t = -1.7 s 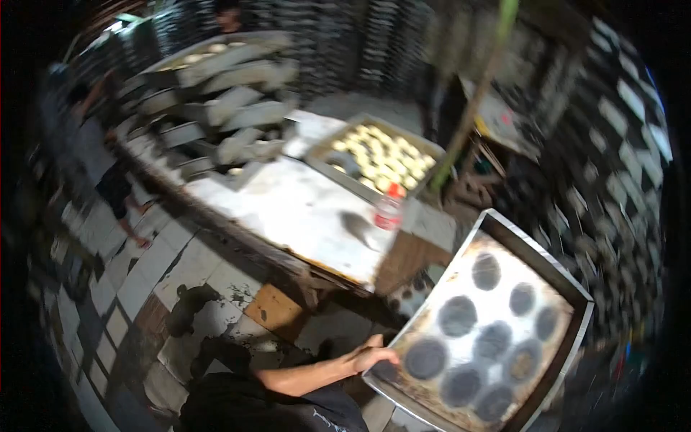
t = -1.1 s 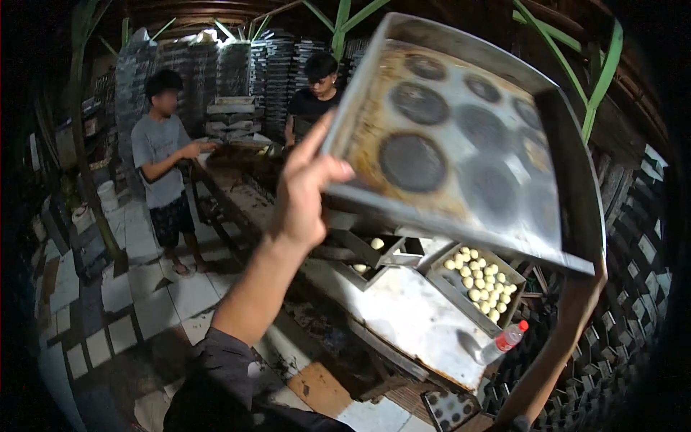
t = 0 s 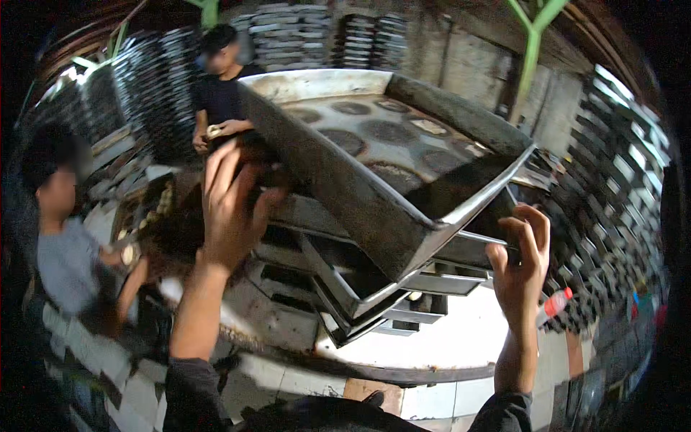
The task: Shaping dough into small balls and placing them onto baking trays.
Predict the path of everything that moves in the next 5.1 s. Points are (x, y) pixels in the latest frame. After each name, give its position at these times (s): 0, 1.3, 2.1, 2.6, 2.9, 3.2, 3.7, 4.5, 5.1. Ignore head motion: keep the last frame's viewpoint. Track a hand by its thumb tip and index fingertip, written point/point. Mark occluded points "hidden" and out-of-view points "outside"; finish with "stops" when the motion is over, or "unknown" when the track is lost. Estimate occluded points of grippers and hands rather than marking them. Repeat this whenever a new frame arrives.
pale dough ball: hidden (519, 264) (409, 391) (279, 429) (242, 392) (236, 317) (191, 283) (191, 318) (302, 399)
metal spoon: hidden hidden hidden hidden hidden (225, 256) (227, 252) (235, 281) hidden
left hand: (279, 186)/(262, 167) (347, 394)/(326, 368) (373, 412)/(389, 398) (271, 429)/(276, 417) (246, 391)/(244, 383) (244, 324)/(243, 314) (189, 287)/(195, 281) (185, 318)/(189, 304) (305, 403)/(311, 386)
right hand: (493, 249)/(519, 228) (518, 256)/(517, 260) (431, 398)/(429, 388) (242, 350)/(247, 343) (249, 275)/(258, 266) (235, 261)/(239, 267) (231, 255)/(234, 257) (230, 300)/(230, 296) (316, 407)/(316, 390)

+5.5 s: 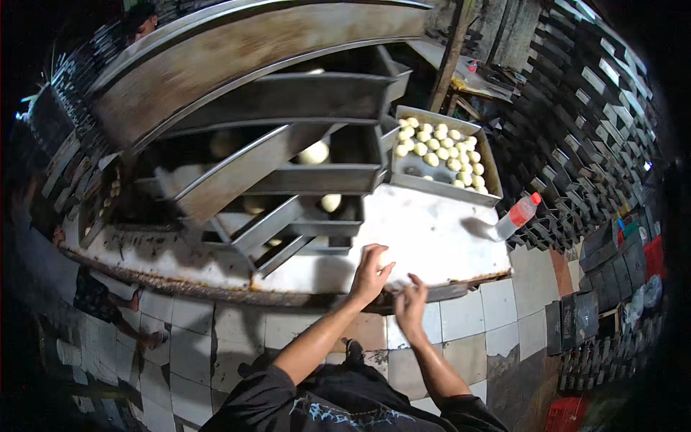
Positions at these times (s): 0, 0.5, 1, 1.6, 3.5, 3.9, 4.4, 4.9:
metal baking tray with dark round marks: (259, 59) (259, 59) (254, 72) (258, 62) (174, 57) stops
pale dough ball: hidden hidden hidden hidden (172, 291) (137, 268) (129, 240) (148, 315)
metal spoon: hidden hidden hidden hidden hidden hidden (173, 238) (193, 239)
left hand: (381, 267)/(379, 252) (283, 304)/(267, 279) (253, 244)/(248, 237) (196, 222)/(196, 197) (188, 297)/(185, 291) (149, 277)/(151, 270) (131, 249)/(136, 239) (156, 317)/(157, 298)
right hand: (394, 293)/(395, 280) (398, 254)/(400, 253) (376, 317)/(359, 303) outside (182, 260)/(176, 246) (188, 204)/(195, 203) (188, 242)/(183, 236) (158, 286)/(163, 295)

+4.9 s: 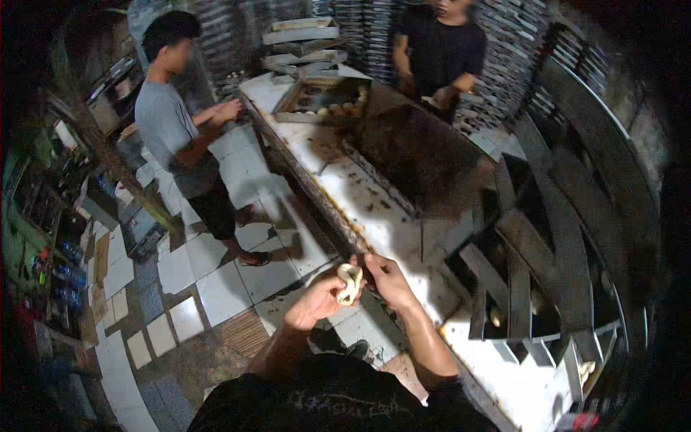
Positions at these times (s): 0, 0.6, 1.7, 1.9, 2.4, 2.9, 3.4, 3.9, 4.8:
metal baking tray with dark round marks: (605, 157) (605, 157) (616, 214) (608, 215) (606, 218) (600, 181) (621, 185) stops
pale dough ball: (349, 284) (444, 390) hidden hidden (651, 253) stops
pale dough ball: hidden hidden hidden hidden hidden hidden (454, 400) (358, 367) (363, 230)
left hand: (343, 283)/(358, 265) (443, 384)/(451, 375) (566, 337)/(559, 307) (541, 317)/(538, 306) (524, 339)/(514, 328) (442, 361)/(423, 326) (456, 399)/(463, 393) (362, 370)/(366, 361) (355, 223)/(366, 223)
right hand: (372, 258)/(364, 266) (446, 397)/(457, 389) (504, 396)/(507, 394) (549, 419)/(547, 412) unknown

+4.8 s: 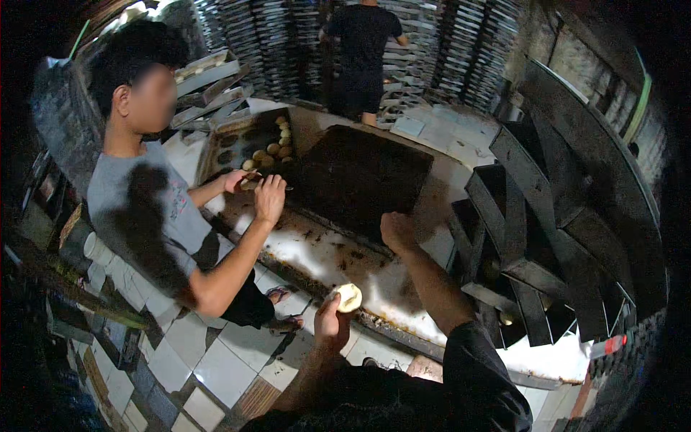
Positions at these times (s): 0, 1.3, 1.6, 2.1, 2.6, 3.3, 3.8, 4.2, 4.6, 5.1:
metal baking tray with dark round marks: (602, 162) (602, 162) (602, 162) (602, 162) (602, 162) (589, 193) (568, 194) (574, 191) (599, 187) (602, 172)
pale dough ball: (347, 297) (405, 389) (463, 392) (554, 384) (539, 354) (610, 294) (661, 212) (640, 220) hidden hidden
left hand: (337, 294)/(346, 287) (408, 394)/(401, 360) (472, 400)/(472, 370) (555, 384)/(561, 372) (541, 365)/(550, 342) (590, 373)/(594, 348) (552, 348)/(545, 331) (564, 349)/(545, 334) (543, 397)/(526, 387) (492, 407)/(478, 401)
right hand: (391, 223)/(394, 223) (437, 395)/(436, 388) (519, 404)/(529, 394) (553, 396)/(559, 392) (549, 349)/(547, 347) (542, 353)/(544, 345) (665, 223)/(662, 207) (652, 195)/(648, 196) (626, 237)/(625, 239) (572, 281)/(575, 275)

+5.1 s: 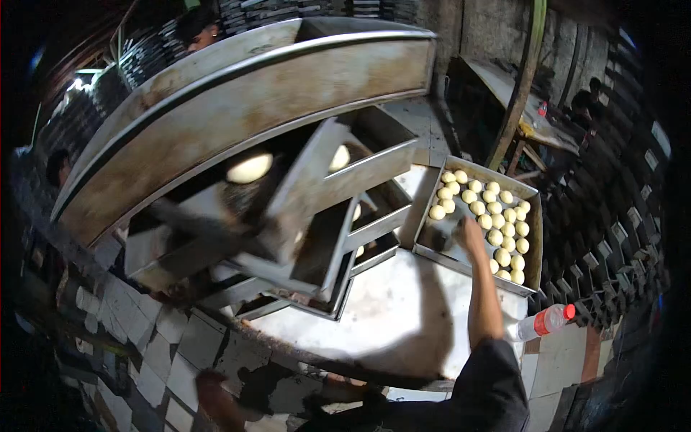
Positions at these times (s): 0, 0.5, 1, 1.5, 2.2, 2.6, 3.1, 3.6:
pale dough ball: hidden (225, 400) (200, 340) (176, 278) (143, 250) (156, 301) (195, 355) hidden
metal spoon: (206, 255) (206, 255) (213, 245) (198, 210) (190, 259) (211, 254) stops
left hand: (223, 374)/(228, 368) (240, 396)/(238, 384) (198, 340)/(199, 331) (174, 287)/(178, 277) (136, 256)/(140, 247) (150, 301)/(157, 290) (199, 360)/(202, 347) (386, 345)/(386, 326)
right hand: (457, 231)/(461, 221) (214, 413)/(222, 411) (218, 246)/(225, 237) (199, 217)/(204, 212) (196, 270)/(188, 259) (174, 272)/(179, 282) (194, 366)/(192, 352) (395, 367)/(399, 358)

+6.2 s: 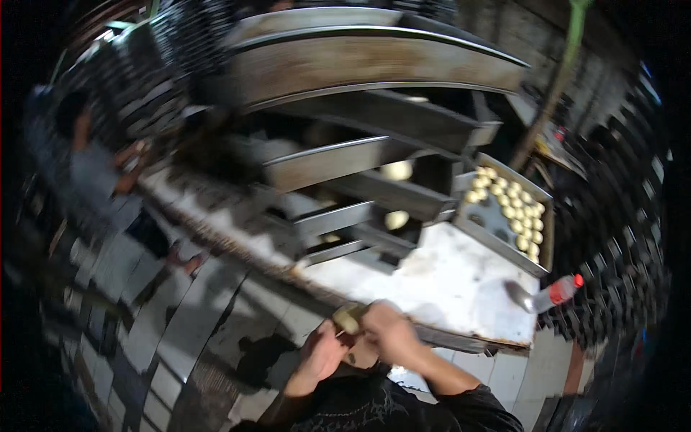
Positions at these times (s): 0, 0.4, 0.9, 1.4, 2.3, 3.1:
pale dough ball: (348, 320) (254, 330) (222, 242) (203, 210) (221, 268) hidden
metal spoon: (258, 207) (258, 207) (227, 200) (239, 165) (241, 200) hidden
left hand: (327, 327)/(338, 312) (256, 341)/(255, 318) (224, 243)/(225, 238) (196, 210)/(206, 206) (216, 269)/(223, 254) (436, 306)/(442, 285)
right hand: (368, 328)/(367, 316) (229, 272)/(235, 273) (235, 206)/(236, 204) (250, 175)/(251, 177) (226, 247)/(230, 257) (448, 314)/(450, 304)

